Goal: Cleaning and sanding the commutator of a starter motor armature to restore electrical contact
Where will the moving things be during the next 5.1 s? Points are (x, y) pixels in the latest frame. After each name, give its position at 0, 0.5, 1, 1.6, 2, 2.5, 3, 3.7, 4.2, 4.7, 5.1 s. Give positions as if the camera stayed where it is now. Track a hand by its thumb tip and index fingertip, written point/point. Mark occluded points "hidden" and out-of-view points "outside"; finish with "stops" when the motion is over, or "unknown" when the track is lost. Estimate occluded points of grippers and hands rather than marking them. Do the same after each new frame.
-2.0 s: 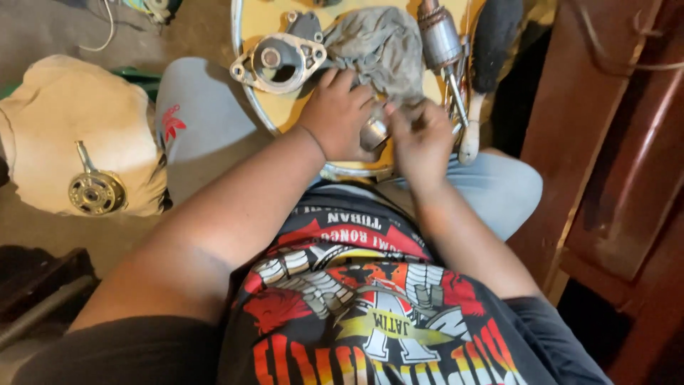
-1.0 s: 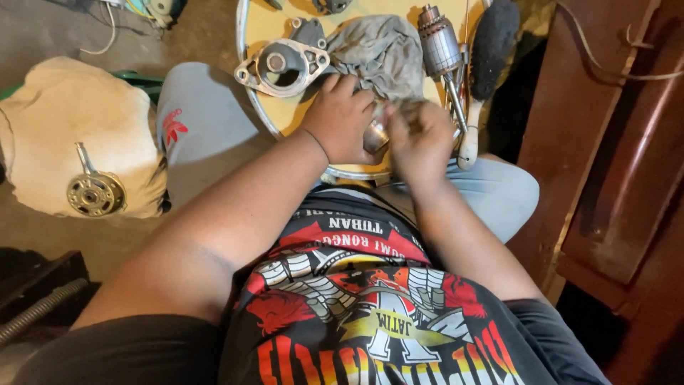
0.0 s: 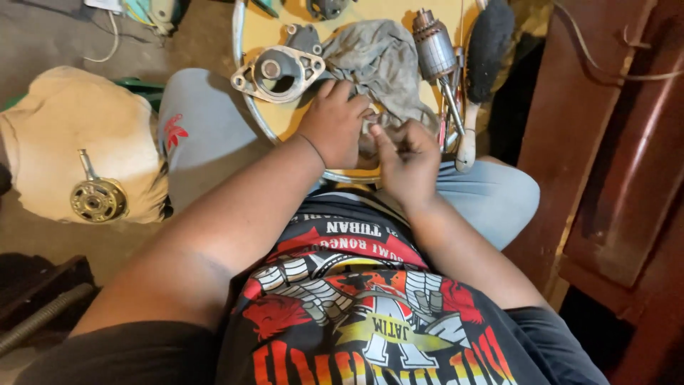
metal starter drive gear assembly: (368, 134) (374, 138) (363, 162) (358, 169) (367, 175) (364, 173) (349, 140) (341, 137) (341, 131) (344, 133) (346, 138)
small folded piece of sandpaper: (372, 143) (397, 114) (405, 136) (367, 128) (367, 128) (367, 128) (374, 119) (337, 144) (344, 114) (341, 129) (345, 130)
left hand: (374, 137)/(362, 121) (386, 156)/(363, 122) (370, 162)/(353, 140) (362, 165)/(352, 149) (372, 195)/(357, 154) (372, 196)/(365, 145) (361, 162)/(345, 108) (364, 156)/(349, 115) (341, 150)/(335, 119) (341, 144)/(336, 126) (346, 145)/(335, 135)
right hand: (375, 129)/(390, 144) (420, 108)/(417, 124) (420, 129)/(413, 137) (371, 193)/(379, 159) (355, 194)/(379, 148) (377, 141)/(373, 154) (371, 139)/(373, 116) (355, 143)/(360, 137) (348, 113)/(362, 102) (339, 141)/(338, 105) (340, 137)/(340, 116)

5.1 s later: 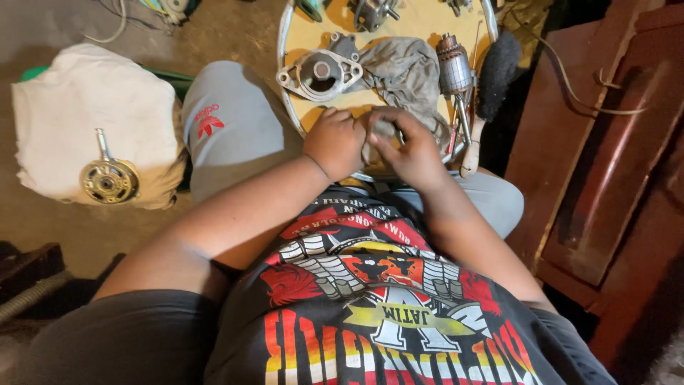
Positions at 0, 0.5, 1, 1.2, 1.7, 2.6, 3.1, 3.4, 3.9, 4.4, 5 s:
metal starter drive gear assembly: (370, 139) (373, 142) (376, 145) (376, 142) (372, 146) (370, 148) (370, 147) (371, 146) (375, 142) (383, 143) (392, 138)
small folded piece of sandpaper: (383, 130) (391, 144) (396, 150) (392, 134) (393, 143) (392, 145) (394, 143) (390, 144) (391, 133) (397, 132) (415, 148)
left hand: (368, 145)/(360, 135) (371, 158)/(371, 122) (369, 163)/(375, 120) (369, 160)/(369, 121) (367, 161)/(370, 116) (368, 162)/(362, 132) (368, 164)/(371, 118) (366, 167)/(372, 117) (373, 164)/(367, 127) (378, 169)/(369, 132) (381, 160)/(366, 148)
right hand: (369, 137)/(372, 118) (378, 155)/(378, 125) (386, 161)/(383, 129) (387, 128)/(384, 122) (375, 138)/(381, 126) (375, 140)/(380, 132) (377, 139)/(384, 125) (373, 145)/(390, 119) (376, 133)/(386, 115) (381, 130)/(391, 111) (390, 153)/(401, 135)

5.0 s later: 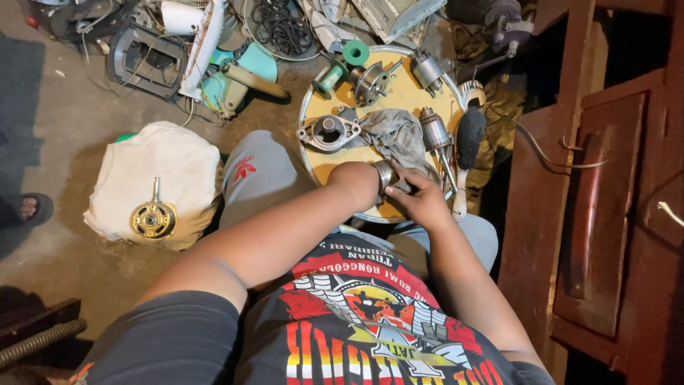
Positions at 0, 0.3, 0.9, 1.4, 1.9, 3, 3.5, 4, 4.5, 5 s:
small folded piece of sandpaper: (400, 181) (391, 167) (386, 160) hidden hidden (384, 175) (380, 169) (383, 167) (390, 182) (400, 180)
left hand: (374, 194)/(363, 187) (365, 173)/(363, 176) (369, 167)/(366, 171) (372, 173)/(367, 174) (378, 176)/(371, 175) (373, 187)/(366, 184) (365, 183)/(360, 182) (360, 177)/(356, 178) (364, 171)/(358, 175) (360, 190)/(356, 188)
right hand: (382, 191)/(391, 177) (381, 172)/(401, 146) (375, 174)/(380, 162) (371, 196)/(368, 145) (367, 197)/(363, 137) (380, 196)/(389, 165) (375, 200)/(378, 174) (375, 193)/(383, 168) (377, 209)/(393, 180) (381, 202)/(398, 172)

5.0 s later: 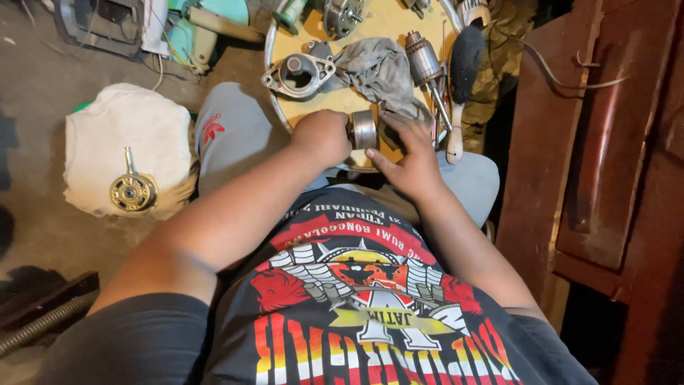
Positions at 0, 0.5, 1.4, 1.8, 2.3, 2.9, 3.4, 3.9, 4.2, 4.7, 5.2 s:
metal starter drive gear assembly: (362, 129) (384, 154) (450, 220) (450, 243) (458, 245) (451, 255) (442, 252) (458, 241) (457, 239) (460, 241) (449, 243)
left hand: (343, 141)/(340, 139) (353, 161)/(360, 143) (414, 245)/(431, 191) (415, 277)/(432, 229) (422, 268)/(446, 243) (408, 294)/(411, 241) (412, 293)/(417, 237) (414, 275)/(424, 250) (405, 256)/(433, 254) (408, 259)/(423, 253) (396, 242)/(424, 236)
right hand: (367, 153)/(382, 116) (379, 178)/(389, 141) (452, 264)/(491, 188) (457, 287)/(498, 211) (480, 293)/(498, 196) (468, 297)/(511, 215) (463, 292)/(490, 209) (491, 278)/(509, 197) (493, 256)/(483, 182) (492, 279)/(507, 196) (495, 268)/(485, 186)

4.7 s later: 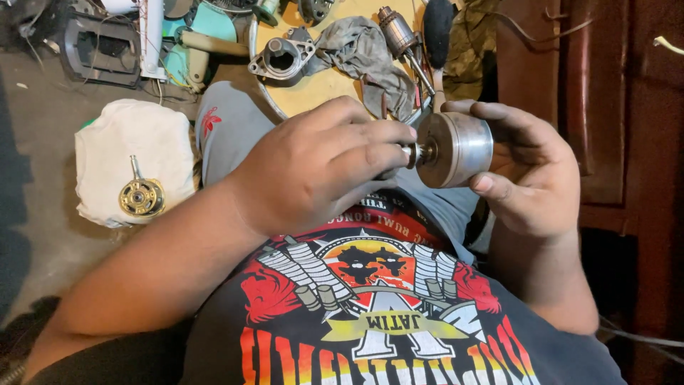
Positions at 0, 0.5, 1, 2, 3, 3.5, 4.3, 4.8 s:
metal starter drive gear assembly: (438, 151) (431, 158) (422, 167) (415, 146) (389, 133) (385, 136) (384, 130) (378, 123)
left hand: (391, 170)/(401, 155) (380, 163)/(401, 141) (416, 200)/(406, 148) (395, 174)/(379, 128) (356, 102)/(327, 138) (367, 165)/(353, 124) (363, 149)/(354, 111) (356, 144)/(343, 102)
right hand: (476, 187)/(479, 110) (477, 175)/(459, 109) (469, 157)/(422, 116) (454, 182)/(461, 113) (400, 168)/(421, 145) (406, 162)/(424, 116) (412, 164)/(429, 113) (410, 150)/(419, 103)

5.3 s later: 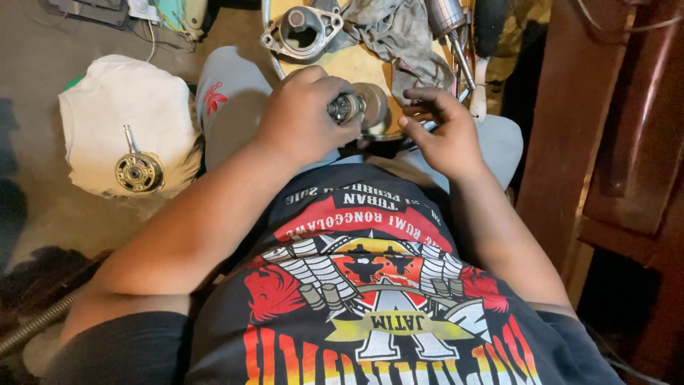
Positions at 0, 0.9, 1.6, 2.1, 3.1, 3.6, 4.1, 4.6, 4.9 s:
metal starter drive gear assembly: (358, 107) (356, 92) (369, 100) (372, 101) (371, 101) stops
small folded piece of sandpaper: (403, 83) (392, 73) (384, 80) (391, 84) (391, 87) (392, 78) (392, 82) (393, 82) (387, 77)
left hand: (356, 120)/(348, 93) (349, 116)/(358, 66) (370, 137)/(368, 80) (368, 126)/(363, 89) (374, 122)/(371, 70) (372, 123)/(369, 73) stops
right hand: (402, 120)/(409, 96) (393, 93)/(396, 95) (383, 107)/(379, 91) (395, 92)/(390, 86) (383, 97)/(385, 98) (380, 85)/(381, 90) (379, 91)/(380, 99) (381, 95)/(383, 101) (375, 81)/(378, 84)

